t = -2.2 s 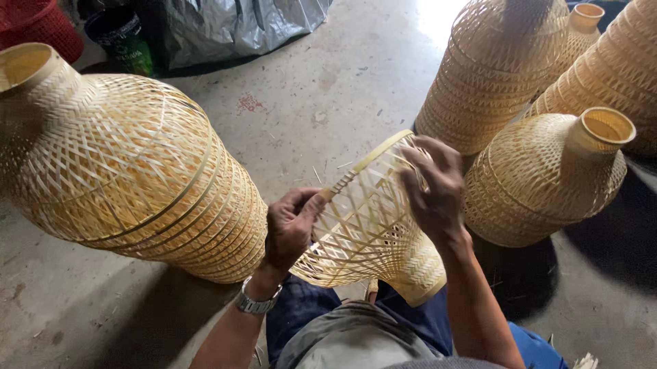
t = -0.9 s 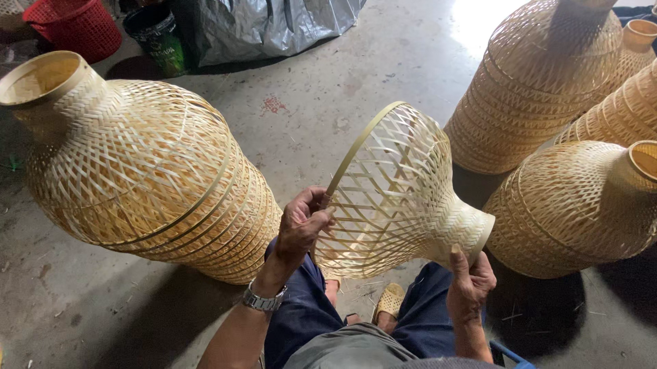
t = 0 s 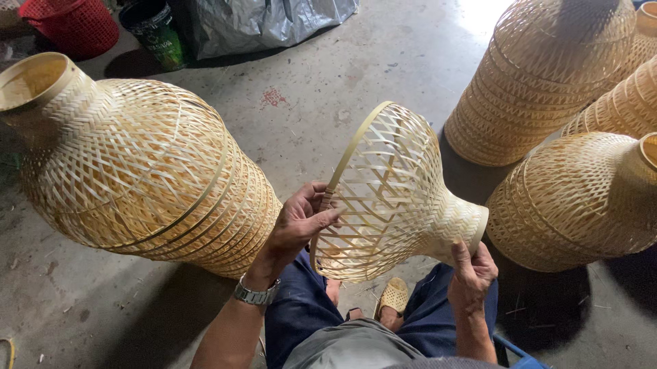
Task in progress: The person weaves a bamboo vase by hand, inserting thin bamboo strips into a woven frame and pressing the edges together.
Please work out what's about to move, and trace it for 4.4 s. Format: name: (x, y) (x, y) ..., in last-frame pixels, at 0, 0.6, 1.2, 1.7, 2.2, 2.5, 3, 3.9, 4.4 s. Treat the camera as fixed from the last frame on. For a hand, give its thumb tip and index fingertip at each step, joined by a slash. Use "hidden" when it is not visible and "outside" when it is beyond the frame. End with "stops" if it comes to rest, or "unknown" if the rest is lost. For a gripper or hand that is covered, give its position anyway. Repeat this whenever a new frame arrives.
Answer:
left hand: (336, 211)/(339, 190) (332, 202)/(334, 184) (326, 226)/(326, 192) (322, 221)/(323, 195) (328, 218)/(321, 188) (330, 224)/(324, 217) (347, 220)/(312, 186) (338, 224)/(309, 186) (328, 213)/(314, 192)
right hand: (459, 243)/(455, 234) (456, 241)/(453, 232) (456, 240)/(451, 231) (454, 238)/(450, 229) (457, 240)/(455, 230) (460, 248)/(451, 232) (450, 245)/(450, 232) (448, 249)/(447, 238) (447, 253)/(447, 241)

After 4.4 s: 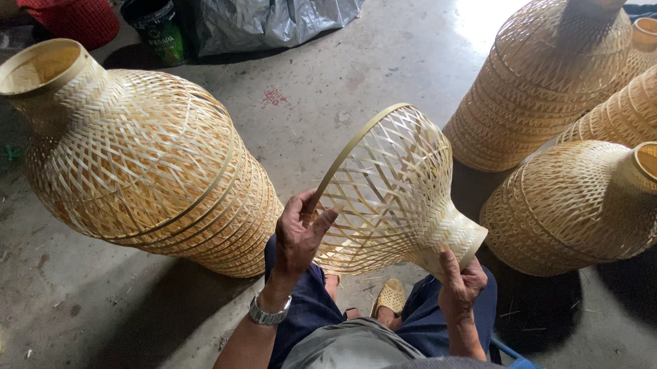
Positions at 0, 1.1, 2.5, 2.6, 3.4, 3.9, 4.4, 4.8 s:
left hand: (335, 212)/(321, 192) (330, 206)/(325, 184) (323, 209)/(325, 186) (324, 211)/(326, 187) (328, 204)/(330, 184) (328, 206)/(328, 177) (351, 224)/(319, 175) (342, 217)/(325, 182)

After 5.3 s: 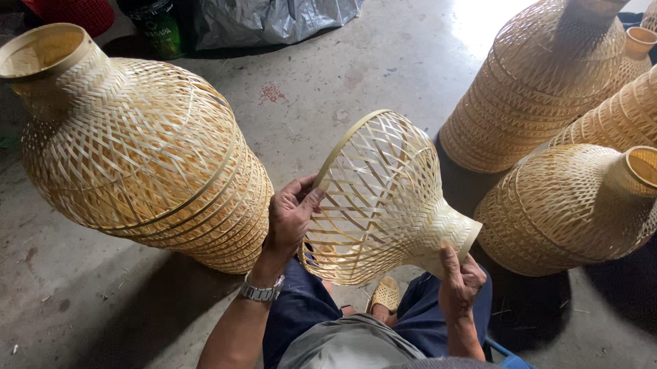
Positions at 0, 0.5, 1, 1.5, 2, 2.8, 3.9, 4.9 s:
bell-shaped woven bamboo vase frame: (383, 201) (387, 202) (384, 205) (385, 200) (399, 188) (396, 191) (392, 186) (389, 184)
left hand: (323, 190)/(325, 177) (345, 220)/(323, 172) (323, 201)/(318, 178) (319, 196)/(323, 189) (336, 208)/(324, 180) (324, 202)/(329, 189) (332, 205)/(335, 191) (330, 217)/(334, 200)
right hand: (448, 249)/(444, 241) (454, 249)/(448, 241) (452, 249)/(448, 240) (456, 252)/(450, 244) (461, 243)/(454, 232) (460, 249)/(455, 238) (471, 245)/(494, 235) (391, 228)/(405, 214)

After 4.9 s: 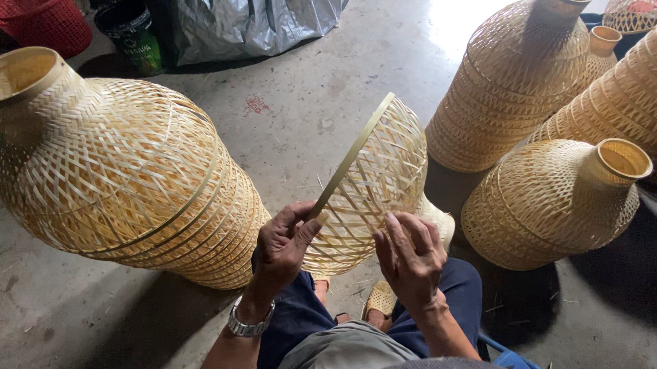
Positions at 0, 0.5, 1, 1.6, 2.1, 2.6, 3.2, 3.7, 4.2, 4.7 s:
bell-shaped woven bamboo vase frame: (374, 188) (372, 189) (373, 187) (371, 194) (371, 190) (367, 187) (370, 194) (368, 200) (364, 193) (363, 191)
left hand: (318, 222)/(322, 205) (303, 224)/(306, 205) (297, 232)/(301, 214) (302, 223)/(307, 205) (308, 221)/(313, 203) (310, 223)/(315, 204) (318, 224)/(323, 208) (315, 213)/(321, 197) (319, 210)/(324, 195) (323, 218)/(321, 197)
right hand: (378, 230)/(391, 215) (381, 231)/(389, 219) (382, 240)/(391, 224) (371, 245)/(383, 228) (359, 247)/(376, 229) (366, 242)/(370, 226) (358, 244)/(360, 228) (367, 242)/(373, 229) (356, 248)/(357, 232) (352, 249)/(349, 238)

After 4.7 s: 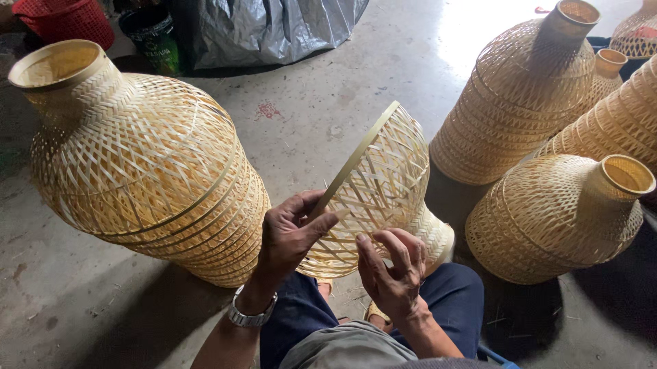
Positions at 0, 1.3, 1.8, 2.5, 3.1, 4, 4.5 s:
left hand: (335, 216)/(334, 196) (311, 211)/(314, 197) (309, 205)/(309, 193) (330, 219)/(304, 176) (347, 225)/(312, 175) (335, 224)/(313, 181) (346, 223)/(311, 174)
right hand: (361, 248)/(359, 237) (434, 241)/(429, 229) (433, 244)/(430, 231) (440, 248)/(435, 236) (433, 255)/(429, 244) stops

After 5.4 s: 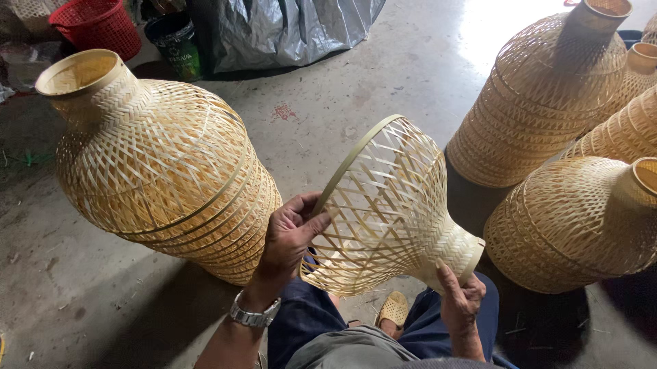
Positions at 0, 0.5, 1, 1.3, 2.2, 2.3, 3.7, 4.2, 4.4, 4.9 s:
left hand: (329, 216)/(333, 199) (327, 214)/(321, 195) (325, 211)/(331, 204) (325, 210)/(331, 204) (346, 221)/(346, 201) (346, 218)/(346, 198) (341, 221)/(340, 191) (339, 232)/(339, 200) (328, 223)/(337, 201) (325, 225)/(334, 205)
right hand: (444, 268)/(442, 258) (440, 273)/(438, 263) (447, 274)/(445, 264) (446, 273)/(445, 262) (455, 269)/(451, 260) (454, 270)/(451, 260) (357, 254)/(360, 245) (358, 259)/(360, 256) stops

